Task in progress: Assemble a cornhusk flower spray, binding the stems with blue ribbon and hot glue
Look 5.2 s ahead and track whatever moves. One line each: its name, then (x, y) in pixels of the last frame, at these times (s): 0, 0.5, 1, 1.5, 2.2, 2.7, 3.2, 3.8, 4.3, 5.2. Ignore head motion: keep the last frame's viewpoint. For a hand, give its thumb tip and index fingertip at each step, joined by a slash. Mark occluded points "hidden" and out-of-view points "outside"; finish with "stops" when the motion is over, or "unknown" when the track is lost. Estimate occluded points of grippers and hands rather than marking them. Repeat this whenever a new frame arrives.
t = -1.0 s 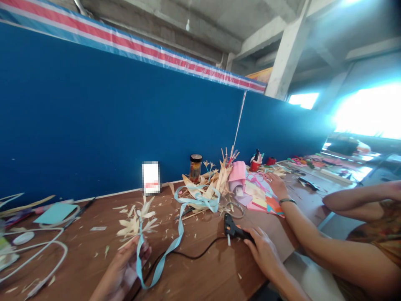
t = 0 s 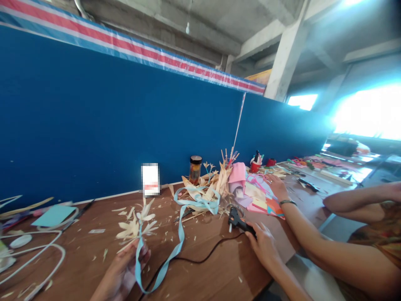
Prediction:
light blue ribbon: (175, 250) (175, 249) (175, 249) (175, 249) (175, 249) (176, 250) (158, 277) stops
left hand: (142, 245)/(141, 246) (142, 245)/(141, 247) (142, 245)/(140, 247) (143, 245)/(141, 248) (143, 246)/(141, 247) (143, 243)/(142, 244) (143, 241)/(145, 238) (145, 241)/(147, 244) (145, 242)/(148, 240) (144, 242)/(147, 240)
right hand: (250, 230)/(246, 223) (247, 232)/(244, 225) (244, 232)/(243, 224) (245, 232)/(243, 225) (247, 229)/(249, 218) (235, 233)/(234, 219) (157, 243)/(152, 235) (148, 236)/(145, 238) (145, 235)/(147, 237) (151, 231)/(149, 236)

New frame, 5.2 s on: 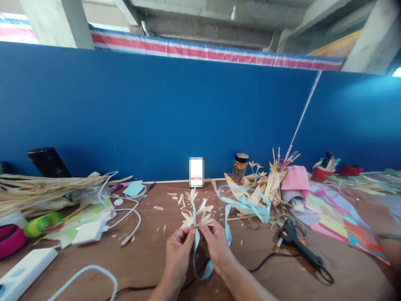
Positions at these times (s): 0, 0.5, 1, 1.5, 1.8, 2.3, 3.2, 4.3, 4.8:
cornhusk flower spray: (195, 215) (194, 213) (187, 216) (199, 221) (199, 221) (199, 220) (195, 215) (188, 210) (187, 210)
light blue ribbon: (208, 269) (209, 269) (197, 253) (204, 262) (204, 263) (205, 262) (201, 256) (228, 241) (206, 255)
left hand: (196, 230)/(197, 228) (196, 229)/(196, 227) (188, 229)/(187, 230) (198, 236)/(198, 236) (198, 238)/(199, 239) (199, 235)/(201, 237) (195, 230)/(195, 230) (192, 226)/(193, 226) (191, 225)/(192, 226)
right hand: (201, 221)/(199, 225) (195, 227)/(196, 227) (201, 230)/(204, 230) (203, 226)/(202, 222) (204, 227)/(201, 226) (206, 225)/(203, 225) (207, 225)/(208, 213) (195, 234)/(195, 238) (202, 223)/(197, 227)

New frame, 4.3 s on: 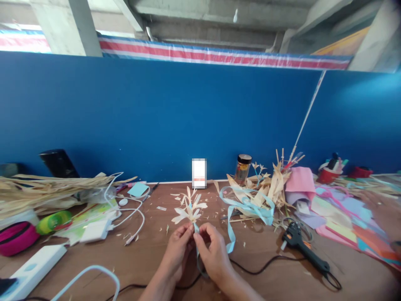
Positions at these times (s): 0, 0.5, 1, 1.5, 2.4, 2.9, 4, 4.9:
light blue ribbon: (231, 242) (208, 256) (208, 265) (204, 262) (215, 247) (208, 227) (233, 231) (235, 238)
right hand: (197, 234)/(198, 238) (205, 224)/(200, 227) (205, 231)/(202, 228) (207, 236)/(201, 228) (204, 229)/(205, 233) (212, 224)/(207, 218) (202, 229)/(194, 224) (201, 229)/(198, 229)

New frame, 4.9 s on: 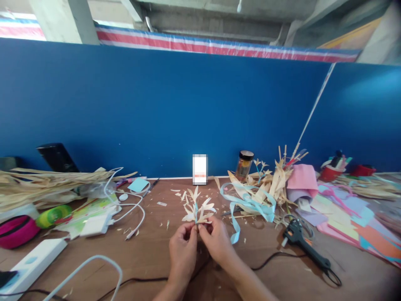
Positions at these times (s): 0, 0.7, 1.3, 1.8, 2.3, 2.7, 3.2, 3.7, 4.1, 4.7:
cornhusk flower spray: (197, 212) (199, 213) (201, 211) (202, 209) (202, 210) (202, 210) (198, 210) (202, 213) (208, 209) (204, 212)
light blue ribbon: (236, 234) (236, 236) (236, 236) (237, 235) (221, 255) (221, 256) (219, 258) (214, 257) (219, 258) (219, 260)
left hand: (197, 227)/(198, 224) (199, 229)/(200, 228) (200, 229)/(201, 227) (203, 224)/(204, 220) (203, 228)/(204, 231) (202, 227)/(203, 229) (200, 225)/(202, 230) (202, 228)/(203, 228) (205, 227)/(207, 223) (204, 226)/(206, 222)
right hand: (201, 225)/(199, 225) (201, 224)/(199, 226) (199, 220)/(198, 221) (204, 217)/(201, 221) (202, 221)/(201, 228) (202, 221)/(203, 228) (200, 222)/(200, 224) (202, 223)/(201, 227) stops

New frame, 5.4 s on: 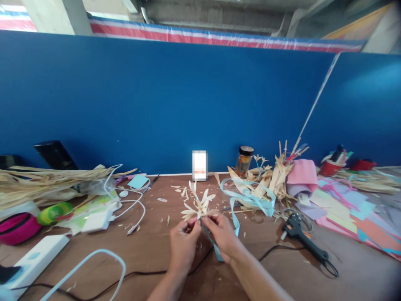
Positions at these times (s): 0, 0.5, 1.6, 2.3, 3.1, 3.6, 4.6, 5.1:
cornhusk flower spray: (199, 207) (192, 204) (187, 203) (186, 202) (190, 203) (190, 204) (190, 204) (187, 200)
light blue ribbon: (217, 252) (222, 239) (228, 226) (228, 227) (227, 214) (227, 213) (227, 214) (220, 240)
black hot glue gun: (300, 233) (300, 233) (300, 235) (305, 221) (208, 225) (211, 223) (211, 224) (338, 222)
left hand: (201, 222)/(203, 219) (196, 219)/(195, 217) (190, 216)/(189, 215) (190, 215)/(190, 215) (191, 215)/(193, 214) (193, 215)/(195, 214) (194, 216)/(195, 215) (191, 214)/(192, 215)
right hand: (203, 216)/(201, 219) (210, 213)/(210, 216) (308, 246)/(308, 235) (310, 236)/(299, 227) (216, 229)/(208, 234) (217, 229)/(213, 240) (218, 230)/(214, 240) (350, 233)/(318, 217)

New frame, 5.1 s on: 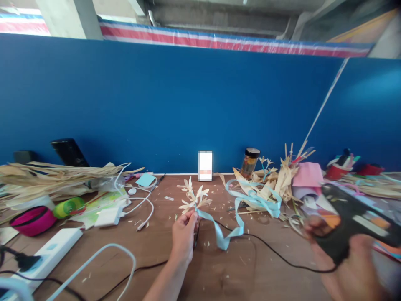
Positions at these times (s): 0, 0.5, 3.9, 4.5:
black hot glue gun: (348, 222) (390, 240) (307, 228) (286, 240)
right hand: (359, 233)/(327, 218) (384, 240)/(360, 235) (308, 245)/(306, 231) (295, 251)/(291, 236)

